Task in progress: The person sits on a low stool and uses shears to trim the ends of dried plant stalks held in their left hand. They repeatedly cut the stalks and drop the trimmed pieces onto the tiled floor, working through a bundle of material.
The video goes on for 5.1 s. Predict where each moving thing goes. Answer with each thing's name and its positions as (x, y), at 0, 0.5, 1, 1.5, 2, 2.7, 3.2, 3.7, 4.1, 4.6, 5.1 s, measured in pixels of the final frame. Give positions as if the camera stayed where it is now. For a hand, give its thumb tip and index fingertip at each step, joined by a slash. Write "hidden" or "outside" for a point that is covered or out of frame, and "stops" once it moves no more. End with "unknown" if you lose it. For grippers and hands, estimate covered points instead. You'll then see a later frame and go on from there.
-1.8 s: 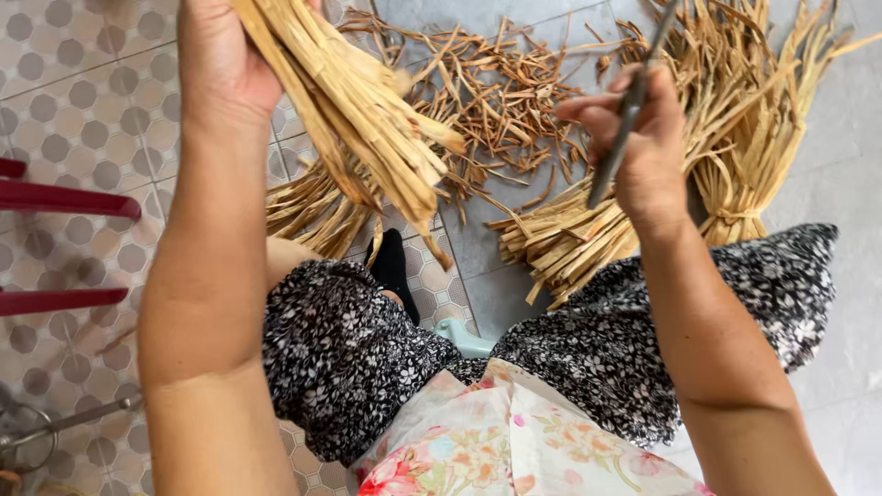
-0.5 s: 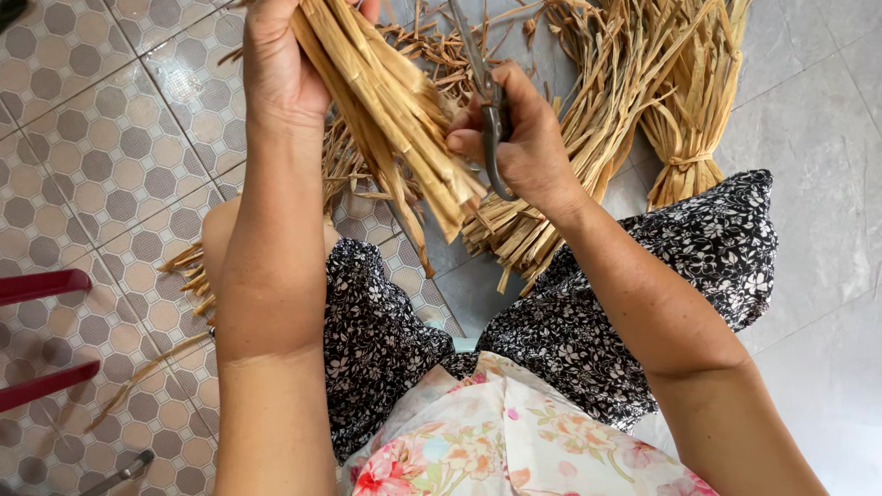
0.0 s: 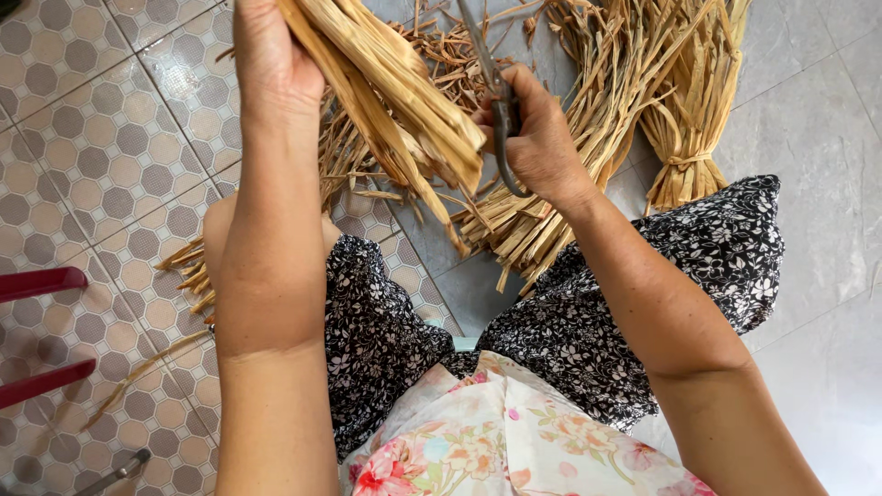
metal shears: (498, 94) (543, 110) (532, 87) (520, 81) (526, 74) (527, 115) (509, 124) (526, 93) (534, 93) (526, 100) (541, 83)
bunch of dried plant stalks: (360, 70) (348, 56) (337, 45) (349, 44) (354, 48) (311, 27) (312, 22) (314, 25) (317, 26) (321, 28) (356, 41)
right hand: (467, 135)/(488, 106) (502, 131)/(527, 118) (481, 114)/(517, 93) (478, 113)/(516, 83) (500, 97)/(526, 75) (487, 145)/(498, 99) (476, 157)/(481, 137) (489, 132)/(522, 109) (505, 132)/(515, 96) (489, 140)/(504, 104) (501, 110)/(513, 71)

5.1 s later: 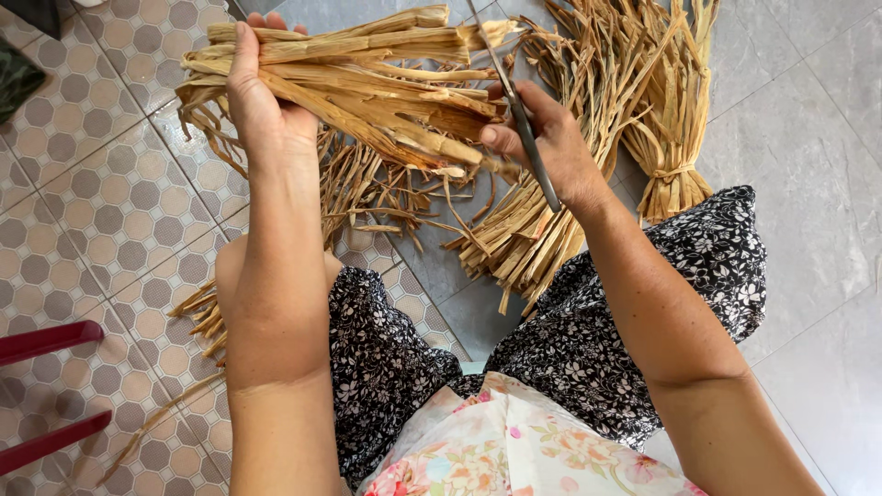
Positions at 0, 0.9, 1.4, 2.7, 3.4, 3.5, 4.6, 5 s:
metal shears: (515, 105) (453, 202) (450, 165) (487, 161) (512, 130) (514, 128) (519, 126) (475, 116)
bunch of dried plant stalks: (342, 80) (294, 52) (330, 65) (303, 60) (300, 56) (304, 58) (305, 76) (395, 96)
left hand: (237, 27)/(252, 18) (162, 29)/(191, 7) (221, 30)/(247, 20) (190, 37)/(215, 22) (174, 27)/(206, 11) (179, 28)/(209, 14) (215, 22)/(230, 14) (403, 60)/(408, 62)
right hand: (479, 132)/(489, 95) (428, 232)/(449, 186) (416, 196)/(453, 146) (444, 173)/(469, 143) (476, 139)/(487, 132) (478, 136)/(489, 128) (489, 120)/(491, 126) (445, 162)/(476, 104)

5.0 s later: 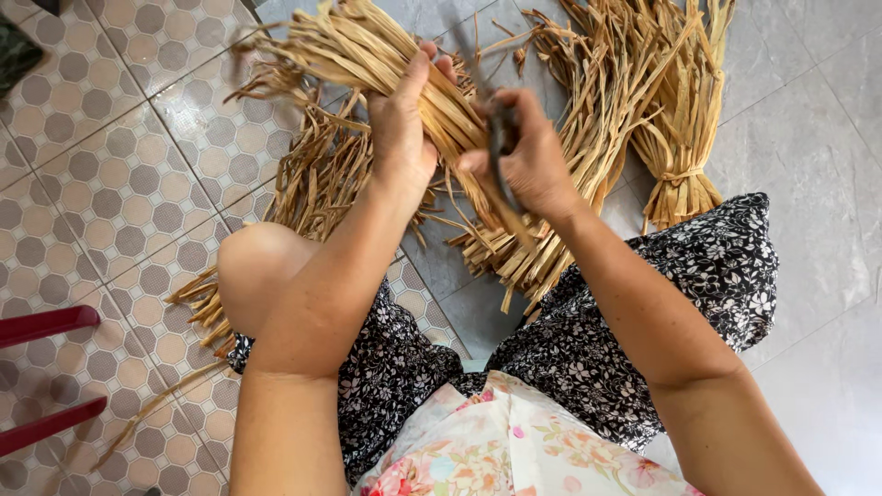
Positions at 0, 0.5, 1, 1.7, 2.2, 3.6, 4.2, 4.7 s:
metal shears: (491, 117) (445, 201) (436, 257) (502, 162) (501, 139) (530, 139) (515, 127) (537, 116)
bunch of dried plant stalks: (411, 94) (382, 107) (345, 114) (332, 112) (388, 122) (342, 117) (340, 126) (320, 120)
left hand: (420, 58)/(425, 60) (361, 25)/(373, 35) (329, 27)/outside (356, 75)/(369, 87) (419, 123)/(416, 141) (363, 111)/(377, 121) (363, 130)/(377, 134) (337, 122)/(360, 119)
right hand: (459, 162)/(492, 106) (432, 231)/(448, 203) (437, 287)/(448, 259) (486, 209)/(497, 144) (482, 188)/(503, 113) (501, 181)/(505, 142) (495, 155)/(490, 138) (506, 149)/(505, 140)

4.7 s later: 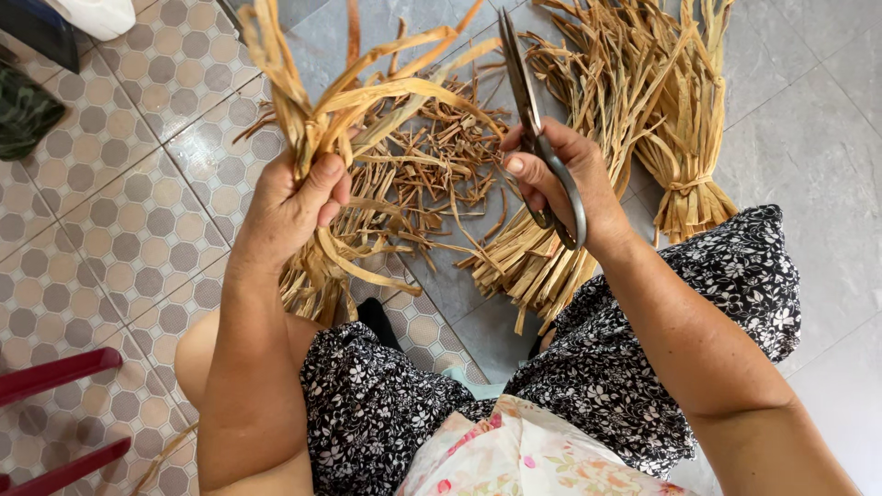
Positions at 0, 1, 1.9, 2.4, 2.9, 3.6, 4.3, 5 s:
metal shears: (533, 134) (511, 193) (483, 187) (488, 190) (477, 194) (474, 196) (480, 202) (465, 251)
bunch of dried plant stalks: (320, 154) (333, 155) (350, 159) (335, 157) (364, 164) (353, 168) (352, 166) (275, 169)
left hand: (337, 156)/(359, 149) (349, 141)/(375, 125) (374, 147)/(403, 148) (348, 130)/(385, 133) (381, 145)/(412, 153) (380, 143)/(397, 146) (366, 137)/(395, 151) (246, 119)/(294, 121)
right hand: (504, 169)/(504, 157) (486, 225)/(494, 179) (464, 223)/(478, 174) (471, 229)/(481, 179) (461, 233)/(474, 180) (459, 234)/(474, 186) (458, 230)/(468, 193) (452, 274)/(438, 255)

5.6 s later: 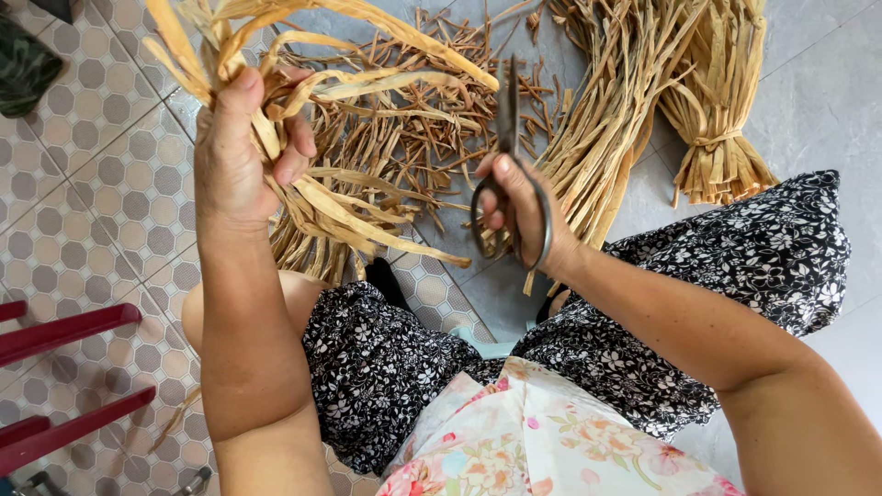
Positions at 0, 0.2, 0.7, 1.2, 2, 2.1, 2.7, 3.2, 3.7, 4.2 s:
metal shears: (509, 158) (472, 178) (494, 143) (465, 174) (450, 177) (449, 177) (490, 136) (479, 124) (494, 121) (519, 95)
bunch of dried plant stalks: (270, 131) (266, 128) (275, 134) (262, 131) (296, 135) (308, 141) (286, 188) (345, 220) (342, 221) (347, 213)
left hand: (242, 72)/(298, 80) (235, 70)/(296, 79) (251, 75)/(310, 82) (237, 75)/(298, 78) (280, 83)/(339, 94) (296, 92)/(350, 106) (267, 197)/(320, 213) (321, 232)/(360, 224) (325, 240)/(362, 243) (329, 239)/(362, 219)
right hand: (495, 159)/(476, 176) (480, 173)/(450, 190) (492, 134)/(474, 158) (471, 169)/(444, 194) (462, 178)/(428, 199) (471, 163)/(428, 195) (477, 150)/(462, 158) (469, 155)/(459, 153) (498, 148)/(467, 143) (515, 113)/(487, 126)

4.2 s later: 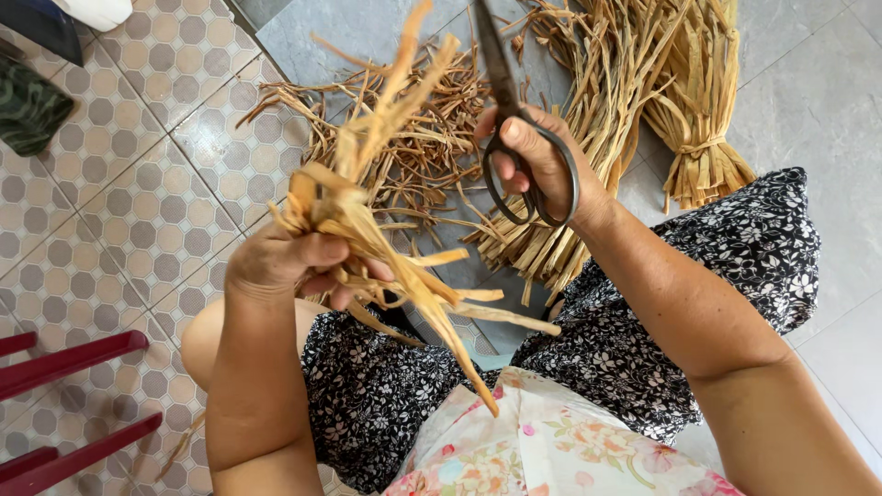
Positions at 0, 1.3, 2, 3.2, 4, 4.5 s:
metal shears: (510, 110) (485, 110) (449, 139) hidden (776, 153) hidden
bunch of dried plant stalks: (347, 223) (334, 184) (354, 149) (586, 161) (566, 175) (566, 175)
left hand: (331, 248)/(362, 229) (330, 177)/(376, 195) (323, 81)/(356, 94) (618, 150)/(613, 133) (531, 201)/(524, 188) (515, 217)/(504, 211)
right hand: (507, 126)/(481, 140) (487, 108)/(466, 132) (443, 176)/(432, 143) unknown

